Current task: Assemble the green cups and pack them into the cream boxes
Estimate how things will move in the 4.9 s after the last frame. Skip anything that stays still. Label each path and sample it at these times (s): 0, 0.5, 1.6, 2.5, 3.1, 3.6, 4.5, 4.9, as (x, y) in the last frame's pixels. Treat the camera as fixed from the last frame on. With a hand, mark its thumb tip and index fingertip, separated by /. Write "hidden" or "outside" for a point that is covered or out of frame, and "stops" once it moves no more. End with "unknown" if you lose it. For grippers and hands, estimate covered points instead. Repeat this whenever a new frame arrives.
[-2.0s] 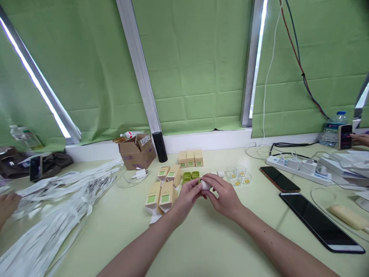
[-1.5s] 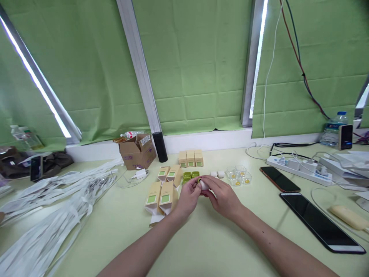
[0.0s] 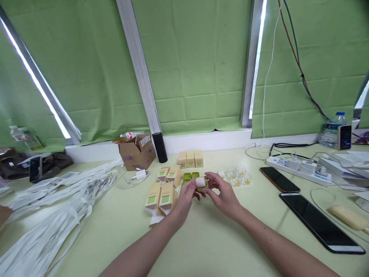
green cup lid with white insert: (201, 184) (203, 186) (192, 175) (192, 179) (190, 177) (192, 179) (190, 176) (193, 176)
clear cup with yellow print: (235, 182) (235, 182) hidden (230, 181) (206, 182) (207, 180) (210, 180) (202, 184)
left hand: (196, 179)/(205, 184) (198, 192)/(206, 175) (184, 170)/(194, 175) (183, 171)/(194, 177) (182, 171)/(194, 175) (184, 171)/(195, 177) (185, 173)/(187, 175) (190, 175)/(191, 169)
right hand: (205, 188)/(204, 176) (207, 180)/(208, 178) (242, 181)/(238, 181) (239, 183)/(235, 184) (210, 177)/(209, 181) (212, 176)/(207, 177) (211, 186)/(209, 175) (204, 190)/(203, 177)

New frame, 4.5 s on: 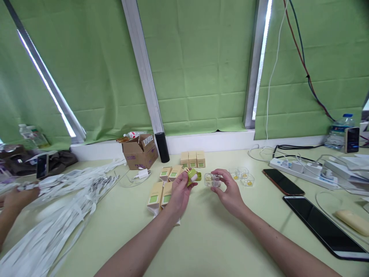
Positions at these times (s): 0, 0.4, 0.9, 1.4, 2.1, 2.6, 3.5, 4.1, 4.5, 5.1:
green cup lid with white insert: (193, 176) (196, 176) (200, 179) (201, 179) (202, 181) (201, 181) (201, 181) (203, 179) (207, 176) (211, 174)
clear cup with yellow print: (212, 181) (204, 185) (204, 185) (205, 187) (205, 187) (204, 185) (203, 185) (205, 183) (209, 183) (213, 181)
left hand: (188, 173)/(190, 175) (192, 175)/(194, 169) (196, 178)/(198, 172) (197, 179)/(200, 174) (197, 178)/(201, 174) (196, 178)/(202, 176) (198, 184)/(199, 175) (200, 181)/(198, 176) (199, 180)/(198, 174) (198, 180)/(199, 179)
right hand: (213, 187)/(212, 175) (206, 190)/(206, 177) (208, 188)/(206, 178) (208, 187)/(205, 178) (207, 187)/(207, 177) (206, 191)/(207, 176) (206, 191)/(204, 176) (204, 191)/(206, 175) (215, 178)/(208, 179) (220, 176)/(214, 174)

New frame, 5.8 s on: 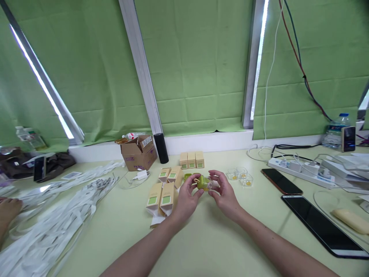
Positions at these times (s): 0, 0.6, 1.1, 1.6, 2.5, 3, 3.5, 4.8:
green cup lid with white insert: (202, 182) (205, 191) (206, 194) stops
clear cup with yellow print: (211, 185) (207, 198) (207, 201) stops
cream box with green label: (167, 197) (167, 197) (167, 197) (167, 197) (172, 201) (176, 201) (176, 180) (199, 170)
left hand: (205, 188)/(201, 176) (204, 199)/(208, 186) (204, 202)/(208, 189) (204, 203)/(208, 191) (177, 193)/(170, 192) (179, 205)/(173, 198) (172, 183)/(170, 175) (201, 182)/(196, 167)
right hand: (210, 192)/(210, 174) (223, 178)/(221, 171) (221, 179)/(218, 173) (222, 177)/(219, 172) (220, 178)/(217, 173) (219, 179)/(216, 173) (217, 178)/(215, 174) (209, 188)/(216, 164)

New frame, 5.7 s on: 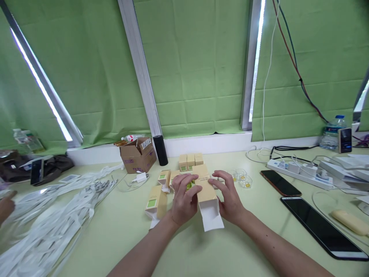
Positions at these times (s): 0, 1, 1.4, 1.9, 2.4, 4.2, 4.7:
cream box with green label: (205, 190) (202, 177) stops
left hand: (198, 191)/(202, 190) (198, 180)/(192, 171) (200, 187)/(201, 177) (203, 186)/(200, 176) (201, 185)/(200, 177) (204, 189)/(199, 174) (203, 188)/(197, 177)
right hand: (213, 194)/(209, 180) (209, 190)/(205, 176) (213, 185)/(208, 174) (213, 187)/(208, 174) stops

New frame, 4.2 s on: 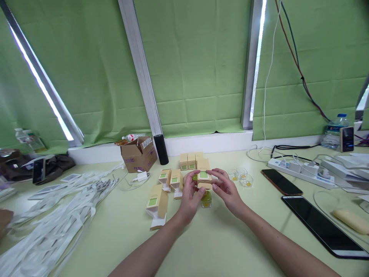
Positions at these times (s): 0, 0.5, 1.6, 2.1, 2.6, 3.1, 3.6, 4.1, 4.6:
cream box with green label: (204, 173) (203, 174) (203, 174) (203, 174) (202, 174) (201, 171) (201, 166) (195, 167) (186, 171)
left hand: (205, 187)/(200, 173) (204, 187)/(198, 176) (205, 187)/(198, 176) (205, 185)/(199, 178) (204, 184)/(198, 179) (203, 186)/(199, 174) (204, 187)/(198, 170) (198, 182)/(187, 169) (191, 173)/(182, 167)
right hand: (213, 185)/(208, 173) (212, 187)/(207, 175) (210, 187)/(207, 175) (211, 185)/(207, 176) (210, 185)/(206, 176) (211, 184)/(209, 168) (211, 184)/(213, 166) (208, 196)/(207, 173) (208, 199)/(198, 195)

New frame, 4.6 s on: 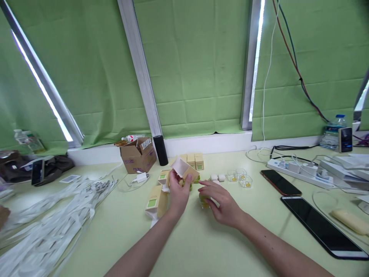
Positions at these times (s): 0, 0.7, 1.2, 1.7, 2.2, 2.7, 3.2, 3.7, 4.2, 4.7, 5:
green cup lid with white insert: (204, 197) (209, 192) (211, 191) (212, 190) (219, 171) (206, 184) (209, 182) (207, 185) (205, 190) (203, 193) (203, 194)
clear cup with yellow print: (205, 204) (210, 199) (211, 198) (212, 197) (215, 176) (201, 187) (205, 187) (205, 191) (203, 197) (203, 199) hidden
cream box with green label: (186, 172) (192, 181) (200, 195) (200, 197) (201, 199) (204, 202) (204, 201) (204, 202) stops
left hand: (191, 174)/(182, 168) (195, 187)/(185, 173) (199, 201)/(194, 179) (194, 189)/(198, 185) (197, 188)/(197, 182) (199, 189)/(199, 181) (192, 195)/(197, 179) (191, 198)/(196, 178) stops
right hand: (208, 200)/(198, 196) (215, 199)/(209, 189) (217, 197)/(210, 185) (217, 196)/(210, 184) (220, 175)/(221, 166) (210, 188)/(207, 175) (211, 187)/(209, 175) (210, 190)/(208, 184) (208, 196)/(206, 191) (207, 189)/(205, 193) (207, 189)/(206, 193)

